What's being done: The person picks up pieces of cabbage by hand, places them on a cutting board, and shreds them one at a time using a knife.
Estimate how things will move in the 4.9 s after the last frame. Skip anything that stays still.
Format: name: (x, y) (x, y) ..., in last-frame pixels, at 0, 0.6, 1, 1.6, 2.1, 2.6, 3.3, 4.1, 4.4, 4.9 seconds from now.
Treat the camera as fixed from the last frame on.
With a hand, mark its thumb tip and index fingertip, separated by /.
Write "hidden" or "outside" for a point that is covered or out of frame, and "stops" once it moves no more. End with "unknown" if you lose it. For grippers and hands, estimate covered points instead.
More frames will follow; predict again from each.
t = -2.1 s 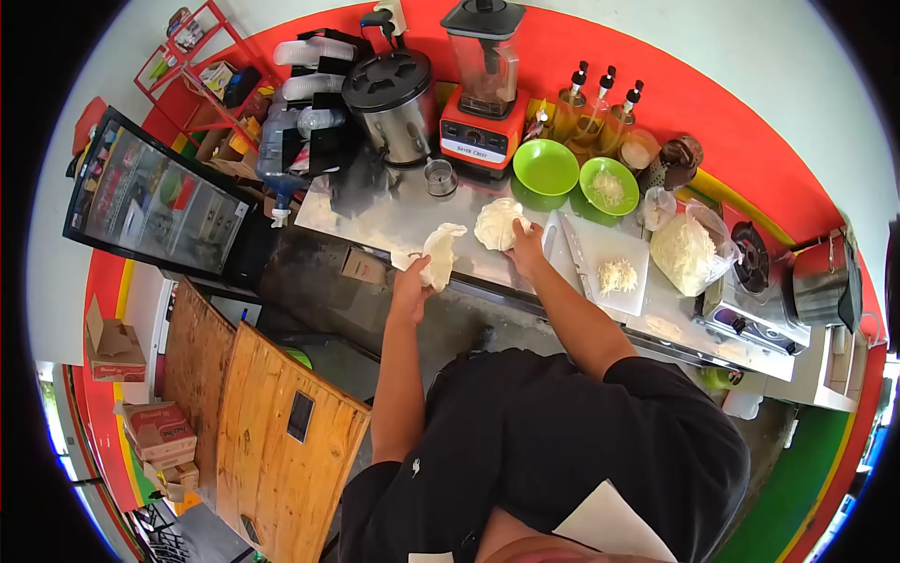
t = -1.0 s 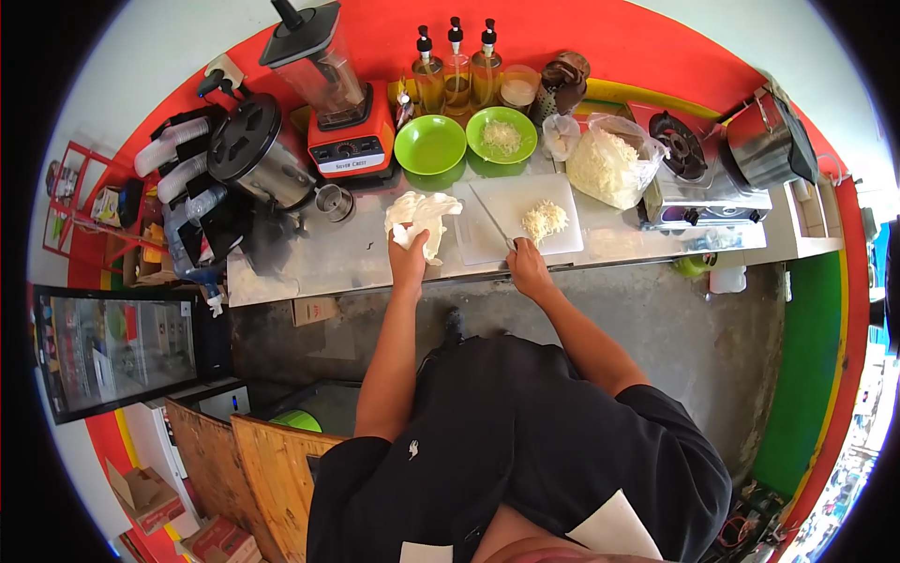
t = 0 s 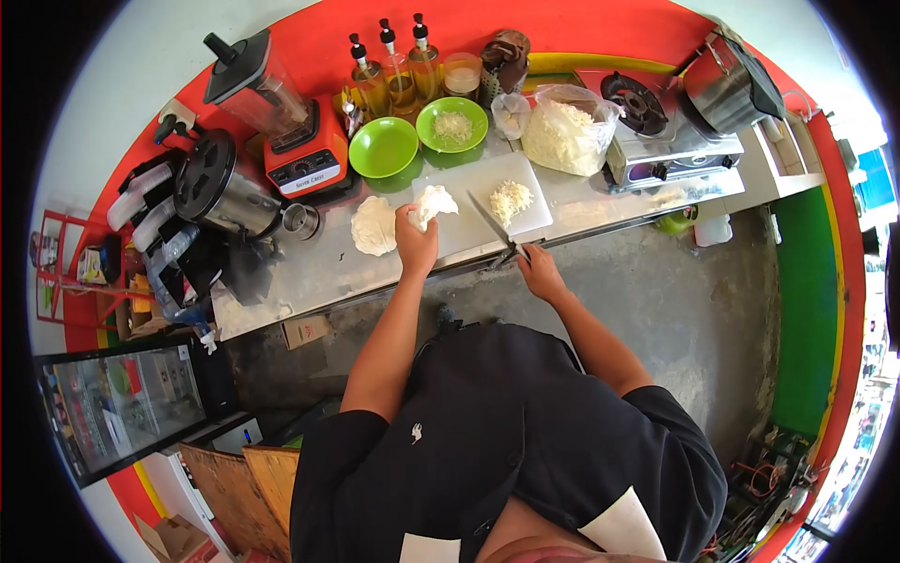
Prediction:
kitchen knife: (499, 229) (523, 225) (537, 229) (516, 219) (521, 220) (549, 232) (533, 223) (520, 222) (501, 205) (498, 214)
large floppy cabbage leaf: (433, 204) (431, 200) (431, 200) (431, 200) (431, 200) (431, 200) (431, 200) (431, 200) (437, 197) (454, 212)
left hand: (433, 220)/(415, 207) (478, 251)/(481, 250) (483, 244)/(485, 241) (500, 225)/(516, 203) (496, 236)/(527, 211) (493, 215)/(506, 176) (493, 230)/(523, 198) (470, 204)/(472, 178) (436, 211)/(413, 171) (446, 213)/(436, 190)
right hand: (518, 256)/(522, 248) (540, 257)/(545, 250) (550, 260)/(555, 255) (532, 253)/(539, 238) (544, 256)/(550, 240) (563, 262)/(570, 253) (548, 249)/(541, 255) (524, 257)/(528, 258) (515, 240)/(518, 237) (515, 243)/(520, 240)

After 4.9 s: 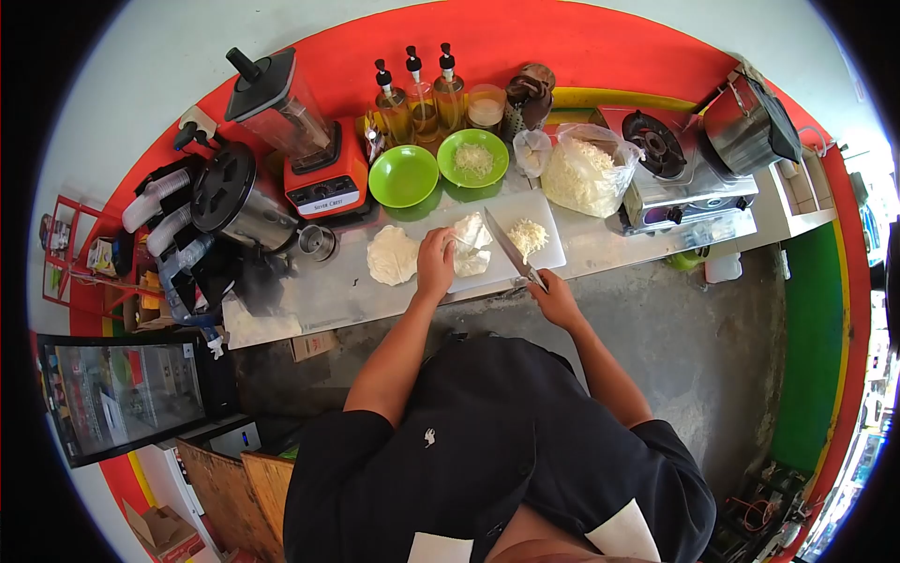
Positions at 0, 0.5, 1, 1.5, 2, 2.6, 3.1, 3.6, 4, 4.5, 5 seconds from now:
kitchen knife: (513, 253) (516, 256) (521, 256) (502, 266) (488, 273) (478, 251) (465, 243) (474, 245) (480, 248) stops
large floppy cabbage leaf: (470, 245) (472, 246) (454, 235) (451, 249) (442, 255) (415, 249) (391, 239) (384, 238) (383, 225) (401, 246) (413, 250)
left hand: (462, 249)/(453, 226) (476, 264)/(460, 239) (459, 232)/(454, 231) (464, 255)/(456, 261) (465, 259)/(455, 268) (432, 255)/(416, 246) (371, 242)/(366, 235) (380, 239)/(363, 231) (373, 235)/(363, 233) (399, 251)/(389, 235) (414, 258)/(398, 242)
right hand: (528, 285)/(533, 281) (535, 291)/(540, 284) (537, 295)/(543, 287) (525, 299)/(532, 289) (506, 293)/(516, 291) (500, 277)/(511, 272) (493, 269)/(502, 267) (499, 270)/(506, 268) (505, 277)/(513, 274) (493, 279)/(502, 276) (497, 282)/(505, 278)

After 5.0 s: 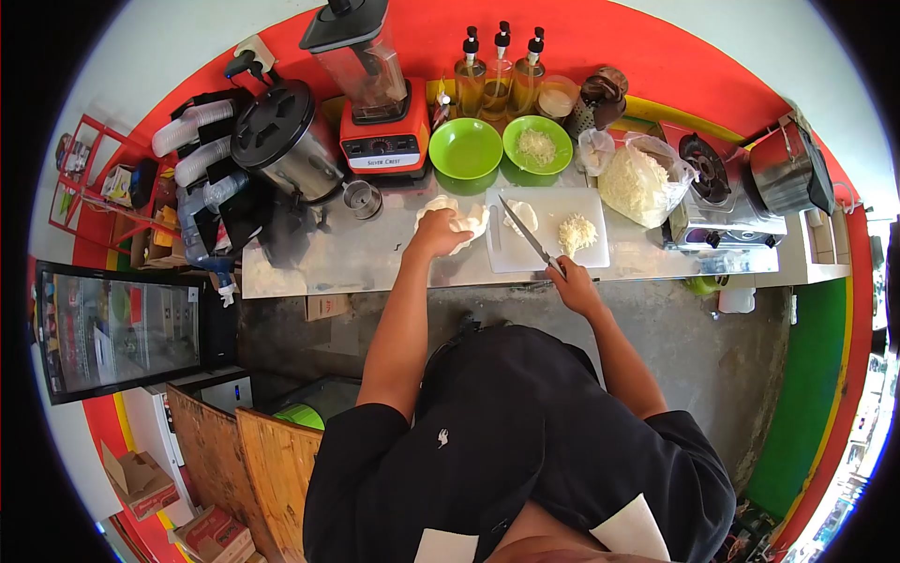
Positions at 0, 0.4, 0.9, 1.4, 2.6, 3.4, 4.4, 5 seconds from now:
kitchen knife: (532, 238) (534, 237) (527, 235) (521, 241) (555, 268) (549, 269) (526, 242) (532, 244)
large floppy cabbage leaf: (465, 224) (476, 228) (454, 217) (442, 217) stops
small cabbage piece: (522, 217) (522, 217) (522, 217) (522, 217) (523, 235) stops
left hand: (469, 232)/(452, 213) (484, 252)/(469, 226) (463, 226)/(446, 206) (444, 225)/(423, 201) (533, 251)/(529, 240) (528, 255)/(528, 244) (525, 258)/(527, 249) (521, 253)/(516, 245)
right hand: (548, 270)/(556, 269) (550, 269)/(557, 267) (543, 267)/(552, 266) (538, 272)/(547, 271) (564, 286)/(573, 279) (558, 289)/(569, 287) (534, 264)/(545, 263) (544, 274)/(555, 271)

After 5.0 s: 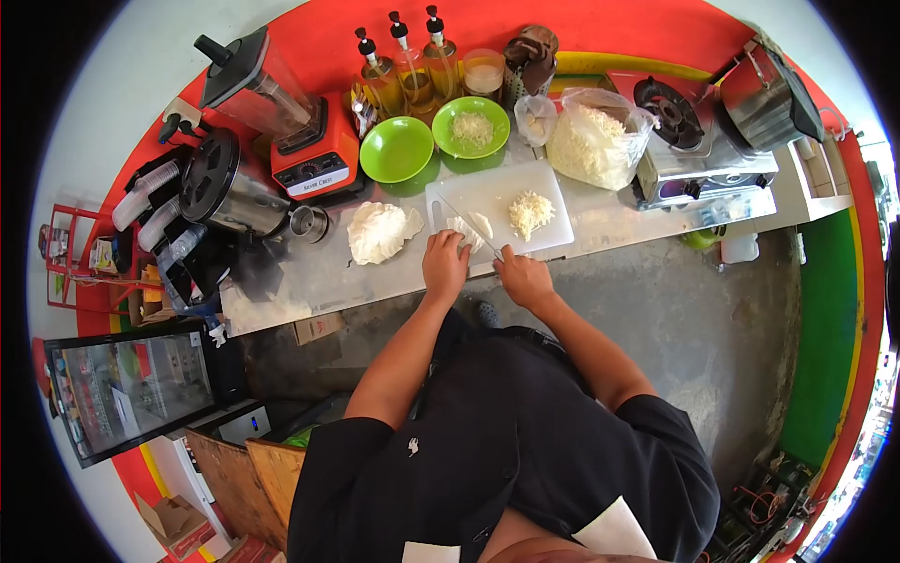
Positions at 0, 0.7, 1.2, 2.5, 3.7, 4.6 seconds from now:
kitchen knife: (478, 235) (466, 240) (481, 252) (503, 229) (508, 234) (502, 246)
narrow cabbage strip: hidden hidden hidden (457, 222) (441, 235) (441, 235)
left hand: (468, 247)/(462, 239) (468, 249)/(464, 243) (465, 249)/(460, 239) (453, 234)/(451, 230) (487, 231)/(490, 226) (484, 246)/(487, 245)
right hand: (496, 264)/(509, 258) (482, 261)/(494, 260) (504, 279)/(513, 274) (524, 263)/(533, 262) (522, 266)/(535, 263) (527, 282)/(529, 279)

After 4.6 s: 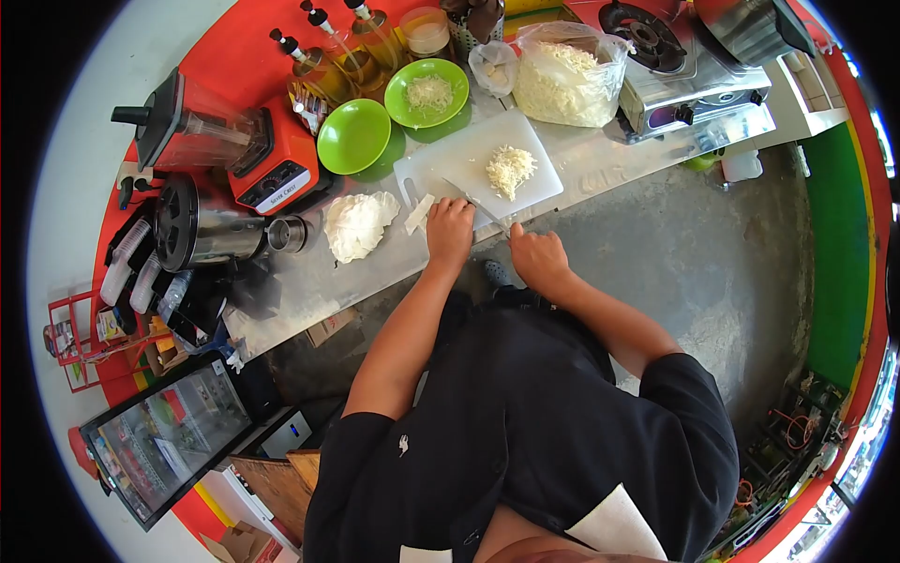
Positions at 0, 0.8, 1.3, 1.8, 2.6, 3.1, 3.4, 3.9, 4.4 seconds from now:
kitchen knife: (485, 213) (479, 205) (479, 207) (471, 204) stops
left hand: (467, 216)/(470, 214) (466, 215)/(470, 212) (467, 213)/(468, 210) (468, 208)/(465, 208) (463, 210)/(465, 208) (461, 210)/(463, 207) (461, 209)/(461, 204) (461, 208)/(456, 198) (463, 210)/(462, 207)
right hand: (520, 245)/(522, 242) (510, 236)/(519, 232) (511, 239)/(518, 232) (510, 239)/(512, 231) (510, 240)/(510, 229) (505, 241)/(507, 234) stops

